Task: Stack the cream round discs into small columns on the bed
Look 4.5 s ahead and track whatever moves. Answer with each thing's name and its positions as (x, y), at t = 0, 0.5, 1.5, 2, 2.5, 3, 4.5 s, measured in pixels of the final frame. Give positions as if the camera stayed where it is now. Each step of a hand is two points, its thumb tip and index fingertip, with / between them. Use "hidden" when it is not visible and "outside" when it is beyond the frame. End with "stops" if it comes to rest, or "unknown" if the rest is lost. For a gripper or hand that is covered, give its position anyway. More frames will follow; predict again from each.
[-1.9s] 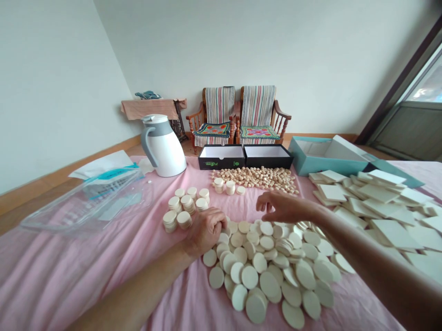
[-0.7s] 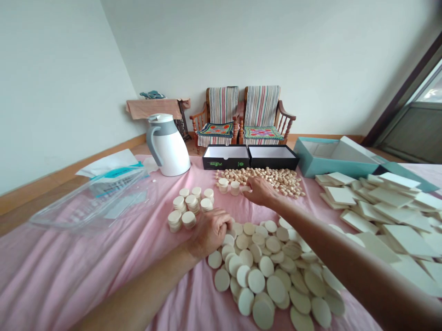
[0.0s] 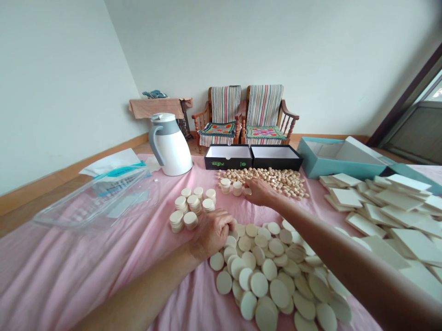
cream round disc: hidden (288, 215) (266, 203) (252, 188) (248, 190) (248, 190) hidden
cream round disc: hidden hidden hidden (286, 215) (286, 215) (279, 213) (248, 189)
right hand: (247, 193)/(247, 191) (297, 215)/(283, 211) (271, 208)/(264, 204) (253, 191)/(254, 189) (258, 193)/(260, 192) (286, 213)/(274, 210) (261, 201)/(260, 200)

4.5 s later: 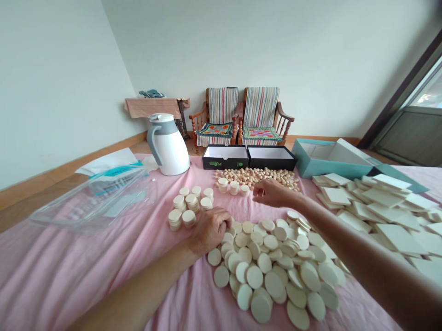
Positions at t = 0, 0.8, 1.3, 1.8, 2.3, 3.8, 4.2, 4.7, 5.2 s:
cream round disc: (268, 224) (268, 224) (268, 224) (268, 225) (247, 186) (245, 186) (245, 186) hidden hidden
cream round disc: hidden hidden hidden hidden hidden (266, 209) (260, 201) (245, 184) (246, 185)
right hand: (257, 200)/(256, 199) (271, 219)/(266, 216) (273, 230)/(264, 218) (275, 231)/(266, 224) (249, 189)/(243, 182) (267, 215)/(260, 206) (260, 204)/(258, 201) (246, 185)/(245, 184) (294, 214)/(287, 210)

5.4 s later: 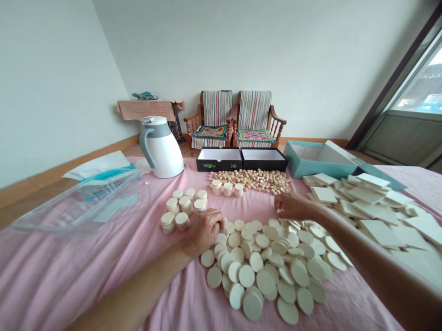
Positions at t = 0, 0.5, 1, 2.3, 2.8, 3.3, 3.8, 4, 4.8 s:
cream round disc: (280, 211) (255, 207) (254, 207) (240, 186) stops
left hand: (215, 225)/(221, 231) (215, 224)/(222, 231) (215, 225)/(222, 230) (215, 226)/(222, 232) (219, 223)/(228, 226) (234, 229)/(241, 230) (234, 233)/(245, 224) (231, 233)/(244, 227) (228, 226)/(240, 222)
right hand: (283, 212)/(277, 210) (262, 200)/(257, 199) (257, 210)/(255, 207) (246, 186)/(248, 186) (272, 208)/(274, 207) (264, 217)/(258, 219) (257, 233)/(250, 229) (262, 229)/(255, 223) (273, 216)/(263, 209)

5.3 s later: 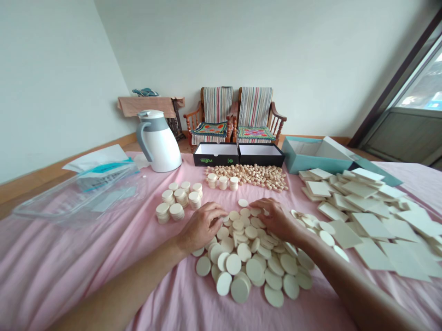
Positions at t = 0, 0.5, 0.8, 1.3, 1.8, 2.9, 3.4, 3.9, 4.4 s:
cream round disc: (243, 202) (243, 202) (243, 202) (243, 202) (243, 202) (244, 199) (245, 186) stops
cream round disc: hidden (264, 208) (266, 203) (268, 204) (256, 190) hidden hidden hidden hidden
right hand: (262, 214)/(250, 206) (264, 207)/(262, 207) (276, 203)/(270, 200) (273, 207)/(262, 200) (258, 193)/(255, 191) (249, 200)/(243, 198) (246, 189)/(246, 188) (264, 208)/(258, 204) (261, 206)/(257, 208)

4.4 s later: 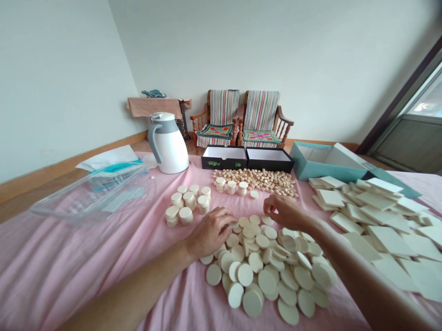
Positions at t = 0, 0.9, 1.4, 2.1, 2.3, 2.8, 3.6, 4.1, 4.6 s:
cream round disc: (274, 212) (258, 193) (253, 191) (253, 193) hidden hidden hidden hidden hidden
cream round disc: (267, 220) (267, 220) (267, 220) (266, 207) (257, 189) (253, 191) (253, 191) (253, 191) hidden
cream round disc: (255, 220) (255, 220) (255, 220) (255, 220) (255, 220) (255, 220) (260, 214) (259, 191) (253, 190)
right hand: (272, 213)/(267, 215) (260, 193)/(258, 194) (255, 189)/(257, 193) (270, 209)/(264, 206) (262, 193)/(258, 190) (263, 207)/(254, 204) (272, 218)/(254, 214) (260, 194)/(261, 193) (252, 192)/(257, 188)

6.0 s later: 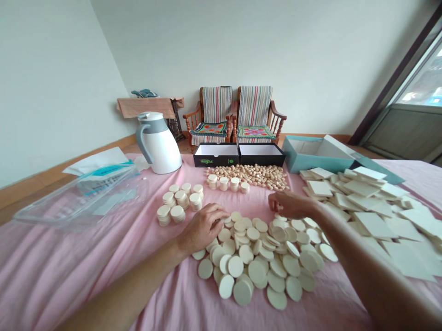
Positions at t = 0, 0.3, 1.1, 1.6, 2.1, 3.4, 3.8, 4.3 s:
cream round disc: hidden (262, 199) (257, 198) (244, 183) (244, 184) hidden hidden hidden
cream round disc: (236, 216) (236, 216) (236, 216) (236, 216) (234, 216) (243, 183) stops
cream round disc: hidden hidden hidden hidden hidden (224, 221) (224, 221) (246, 179)
left hand: (223, 220)/(233, 218) (222, 221)/(233, 218) (222, 222)/(233, 219) (224, 221)/(233, 219) (223, 220)/(231, 220) (215, 215)/(224, 212) (209, 212)/(219, 210) (211, 213)/(220, 215)
right hand: (283, 210)/(273, 211) (264, 197)/(257, 196) (259, 200)/(256, 196) (248, 186)/(244, 182) (240, 220)/(230, 213) (238, 207)/(230, 204) (231, 226)/(219, 223) (246, 179)/(247, 179)

